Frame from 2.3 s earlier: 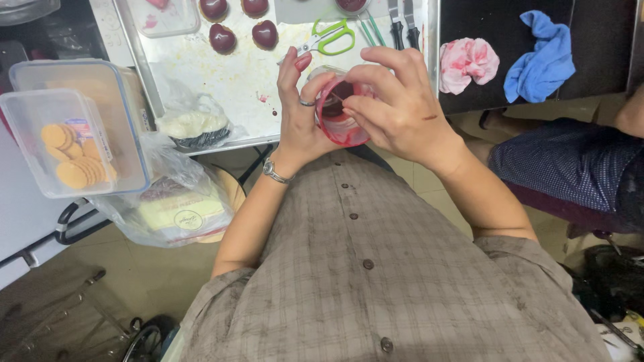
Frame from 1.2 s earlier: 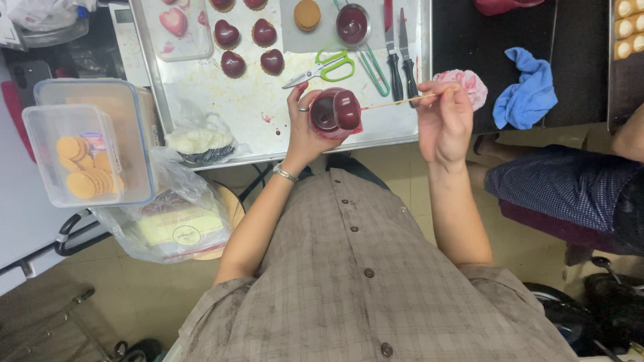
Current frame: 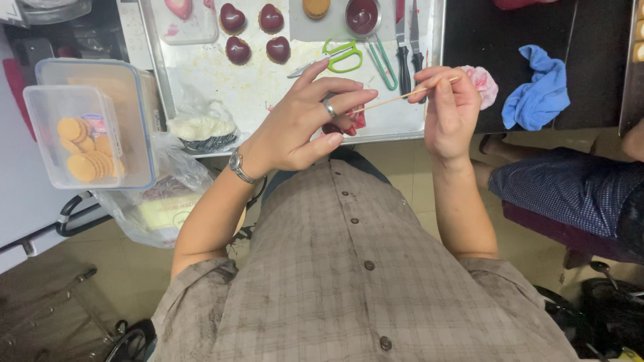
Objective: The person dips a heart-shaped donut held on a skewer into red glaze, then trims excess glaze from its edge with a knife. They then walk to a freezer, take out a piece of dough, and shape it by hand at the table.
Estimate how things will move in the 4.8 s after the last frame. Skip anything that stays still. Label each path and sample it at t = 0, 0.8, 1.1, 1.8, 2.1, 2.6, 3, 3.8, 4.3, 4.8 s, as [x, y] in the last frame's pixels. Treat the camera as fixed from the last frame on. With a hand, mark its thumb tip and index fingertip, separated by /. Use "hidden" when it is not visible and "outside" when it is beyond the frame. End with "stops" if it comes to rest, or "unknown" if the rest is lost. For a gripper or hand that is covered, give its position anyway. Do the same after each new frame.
red glazed heart-shaped donut: [345, 119] [344, 125] [348, 119] [358, 106] [353, 103] [359, 97] [340, 117] [332, 126] [338, 128] [361, 109]
wooden skewer: [404, 96] [403, 92] [397, 89] [397, 88] [394, 87] [393, 87] [400, 89] [395, 95] [391, 97] [400, 93]
left hand: [337, 139]/[371, 91] [322, 79]/[361, 60] [317, 64]/[355, 106] [319, 138]/[320, 110] [307, 137]/[308, 116] [315, 145]/[315, 119] [285, 121]/[288, 65] [323, 100]/[349, 54] [312, 81]/[348, 57] [323, 151]/[322, 109]
right hand: [444, 81]/[430, 85] [444, 71]/[433, 77] [436, 70]/[426, 73] [433, 76]/[424, 82] [426, 76]/[417, 82] [422, 77]/[415, 80] [441, 71]/[427, 77] [435, 76]/[421, 80] stops

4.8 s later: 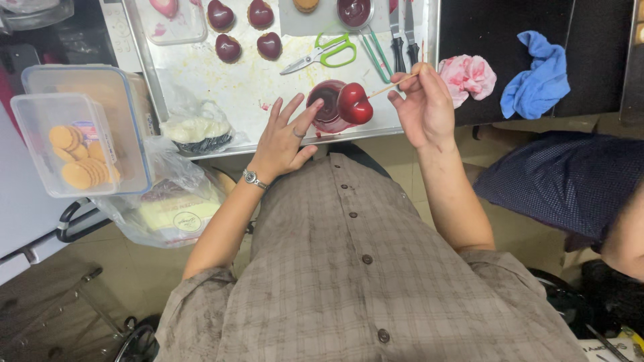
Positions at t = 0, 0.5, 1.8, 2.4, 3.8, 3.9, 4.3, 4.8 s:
red glazed heart-shaped donut: [354, 104] [348, 100] [324, 121] [330, 120] [347, 93] [343, 91] [338, 89] [360, 87]
wooden skewer: [392, 85] [386, 85] [390, 94] [397, 98] [386, 84] [383, 83] [381, 85] [389, 86]
left hand: [319, 147]/[315, 105] [301, 143]/[283, 101] [310, 95]/[349, 64] [312, 90]/[351, 64] [317, 146]/[315, 104] [318, 151]/[315, 111] [312, 158]/[314, 129] [291, 140]/[266, 93]
right hand: [427, 68]/[417, 74] [418, 71]/[410, 74] [432, 78]/[420, 81] [440, 82]/[428, 84] [424, 75]/[417, 75] [423, 76]/[415, 77] [424, 75]/[414, 79] [406, 79]/[399, 84]

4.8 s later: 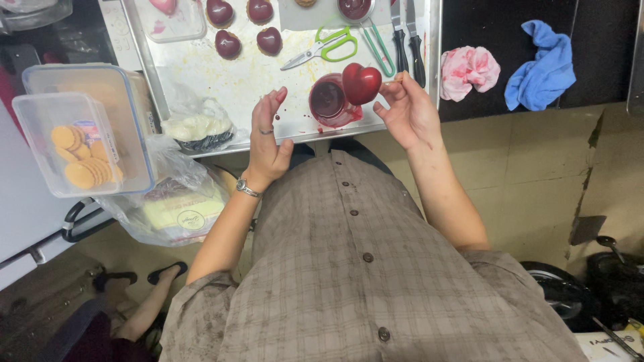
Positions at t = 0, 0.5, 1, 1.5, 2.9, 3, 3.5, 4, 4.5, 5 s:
red glazed heart-shaped donut: [361, 83] [346, 89] [337, 115] hidden [353, 89] [356, 86] [366, 83] [380, 79] [369, 80] [358, 85]
wooden skewer: [390, 82] [388, 81] [382, 89] [381, 93] [389, 81] [391, 79] [397, 75] [408, 74] [398, 81] [389, 85]
left hand: [293, 138]/[267, 92] [259, 124]/[240, 69] [322, 154]/[343, 81] [353, 117]/[389, 68] [288, 72]/[325, 40] [289, 76]/[324, 41] [302, 84]/[331, 49] [319, 114]/[309, 61] [312, 136]/[295, 93] [312, 144]/[305, 106]
right hand: [408, 75]/[401, 80] [427, 66]/[414, 74] [431, 64]/[415, 73] [417, 71]/[404, 79] [418, 69]/[407, 76] [419, 69]/[408, 76] [415, 71]/[407, 74] [423, 71]/[414, 74] [415, 78]/[407, 81] [409, 81]/[401, 87]

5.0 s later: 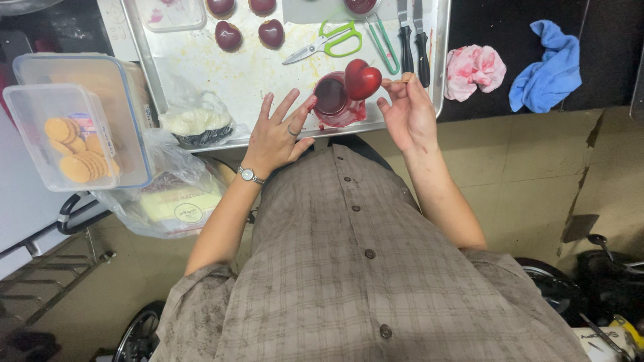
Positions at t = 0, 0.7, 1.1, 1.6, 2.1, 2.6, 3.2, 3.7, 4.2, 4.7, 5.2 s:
red glazed heart-shaped donut: [362, 79] [354, 81] [347, 77] [343, 98] [367, 80] [410, 122] [403, 113] [412, 102] [441, 118] [436, 126] [432, 113]
wooden skewer: [393, 80] [382, 88] [383, 87] [389, 93] [398, 88] hidden hidden hidden hidden hidden hidden
left hand: [315, 139]/[309, 101] [317, 128]/[320, 112] [291, 127]/[278, 104] [275, 116]/[212, 87] [283, 125]/[273, 72] [326, 136]/[347, 69] [343, 126]/[362, 61] [350, 121]/[372, 56] [368, 118]/[398, 71] [372, 118]/[405, 76] [367, 118]/[394, 70]
right hand: [415, 77]/[406, 83] [401, 87]/[395, 91] [410, 85]/[402, 91] [435, 86]/[423, 91] [416, 84]/[403, 86] [409, 105]/[399, 99] [404, 98]/[395, 90] [398, 103]/[378, 108] [395, 124]/[400, 111] [391, 116]/[395, 109] [387, 116]/[389, 109]

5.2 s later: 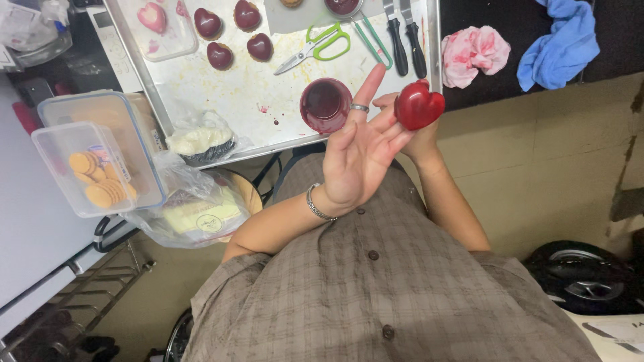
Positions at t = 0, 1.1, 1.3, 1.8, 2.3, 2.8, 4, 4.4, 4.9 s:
red glazed heart-shaped donut: [419, 106] [320, 116] [311, 118] [316, 111] [329, 121] [329, 125] [342, 97] [339, 99] [335, 103]
black-handled offset spatula knife: [412, 24] [409, 20] [399, 23] [452, 59] [441, 88] [421, 96] [408, 89] [401, 91] [392, 96]
left hand: [351, 119]/[378, 67] [258, 121]/[288, 87] [248, 121]/[278, 84] [248, 102]/[291, 68] [259, 101]/[311, 74] [269, 100]/[315, 80] [257, 109]/[288, 88] [304, 155]/[286, 97] [309, 160]/[280, 118]
right hand: [384, 111]/[385, 103] [392, 46]/[404, 40] [405, 44]/[419, 36] [500, 76]/[518, 66] [511, 66]/[501, 65] [478, 72]/[471, 73] [464, 75]/[453, 72] [449, 76]/[441, 74] [437, 79]/[429, 79]

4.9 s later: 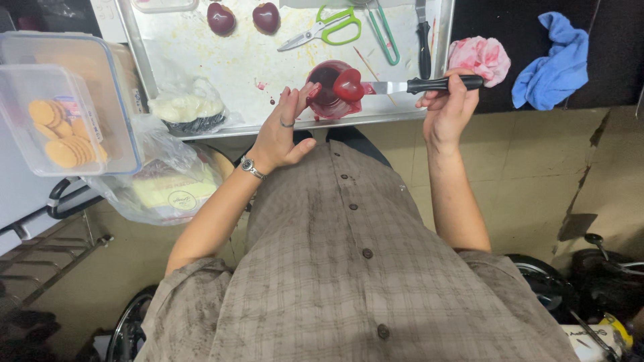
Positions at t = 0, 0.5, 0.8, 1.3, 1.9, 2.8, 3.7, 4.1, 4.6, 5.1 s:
black-handled offset spatula knife: [410, 86] [411, 84] [410, 86] [409, 87] [410, 87] [415, 85] [415, 90] [406, 104] stops
left hand: [318, 142]/[297, 90] [323, 143]/[308, 98] [328, 139]/[315, 103] [334, 145]/[319, 104] [334, 141]/[336, 105] [251, 99]/[255, 60] [337, 109]/[311, 44] [340, 124]/[323, 67] [345, 135]/[335, 85] [349, 141]/[344, 97]
right hand: [459, 76]/[451, 75] [461, 73]/[452, 72] [459, 75]/[451, 74] [457, 77]/[449, 77] [460, 77]/[452, 75] [466, 74]/[456, 74] [468, 78]/[461, 77] [453, 106]/[450, 101] [456, 116]/[451, 110] [459, 111]/[452, 104]

